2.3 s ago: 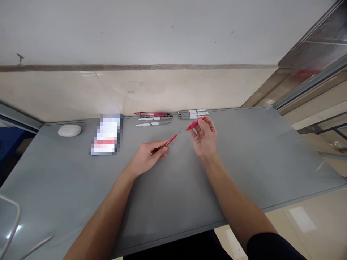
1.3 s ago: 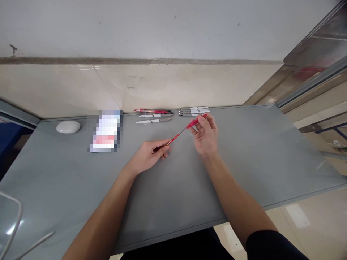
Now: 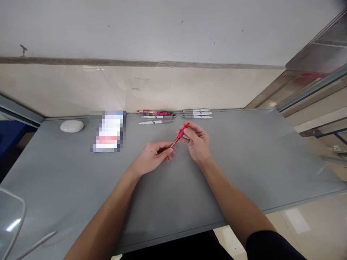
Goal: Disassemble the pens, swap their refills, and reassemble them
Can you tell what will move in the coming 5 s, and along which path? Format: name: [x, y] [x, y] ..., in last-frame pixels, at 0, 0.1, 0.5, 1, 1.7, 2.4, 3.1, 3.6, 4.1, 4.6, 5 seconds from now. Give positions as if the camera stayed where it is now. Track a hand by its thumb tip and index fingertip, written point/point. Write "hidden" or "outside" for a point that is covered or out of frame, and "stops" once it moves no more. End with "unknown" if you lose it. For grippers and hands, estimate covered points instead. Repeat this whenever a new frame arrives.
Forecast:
red translucent pen barrel with refill: [171, 147] [172, 145] [175, 140] [176, 142] [175, 146] [175, 146] [174, 146] [173, 145] [175, 145] stops
red pen grip section: [182, 132] [182, 132] [184, 131] [188, 128] [186, 134] stops
left hand: [174, 150]/[177, 150] [174, 149]/[177, 149] [178, 144]/[178, 147] [180, 141]/[182, 146] [179, 145]/[182, 148] [178, 144]/[182, 146] [178, 143]/[182, 147] [177, 141]/[182, 145] [179, 143]/[182, 145] stops
right hand: [185, 129]/[185, 124] [186, 129]/[186, 125] [188, 128]/[189, 126] [193, 126]/[193, 123] [189, 129]/[192, 128] [189, 129]/[193, 128] [188, 129]/[193, 128] [188, 129]/[193, 125] [189, 128]/[194, 127] [189, 128]/[194, 128] [191, 127]/[194, 124]

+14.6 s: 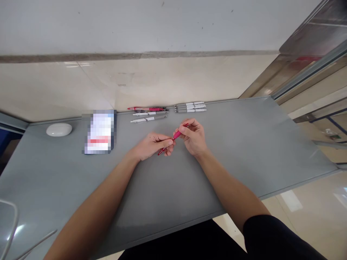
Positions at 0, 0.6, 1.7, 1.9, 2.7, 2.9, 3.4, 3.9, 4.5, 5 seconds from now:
red translucent pen barrel with refill: [169, 144] [157, 118] [193, 125] [191, 128] [191, 129] [192, 132] [193, 129] stops
red pen grip section: [178, 133] [166, 135] [185, 138] [181, 136] [178, 135] [180, 138] [178, 133] stops
left hand: [173, 141]/[172, 150] [166, 125]/[163, 124] [163, 148]/[165, 137] [161, 143]/[160, 131] [165, 146]/[162, 130] unknown
right hand: [180, 128]/[185, 127] [187, 118]/[183, 118] [202, 110]/[197, 113] [205, 114]/[199, 120] [206, 119]/[199, 127] [206, 119]/[200, 127] [207, 122]/[203, 128] stops

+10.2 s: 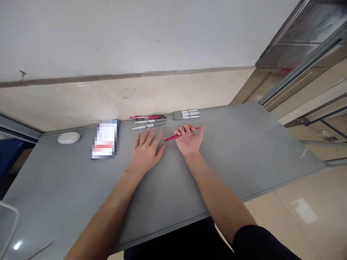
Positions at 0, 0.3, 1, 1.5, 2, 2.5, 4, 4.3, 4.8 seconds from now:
red translucent pen barrel with refill: [185, 133] [181, 135] [176, 135] [176, 138] [187, 120] stops
red pen grip section: [171, 138] [169, 141] [163, 141] [166, 140] [177, 120] stops
left hand: [163, 147]/[162, 134] [165, 144]/[167, 136] [160, 145]/[164, 141] [160, 145]/[160, 137] [159, 145]/[156, 136] [160, 146]/[156, 136] [158, 145]/[156, 137] [156, 139]/[156, 133] [150, 130]/[155, 126]
right hand: [203, 123]/[193, 132] [200, 123]/[189, 134] [172, 139]/[164, 133] [179, 138]/[171, 138] [185, 122]/[180, 121] [186, 120]/[180, 120] [165, 142]/[162, 135] stops

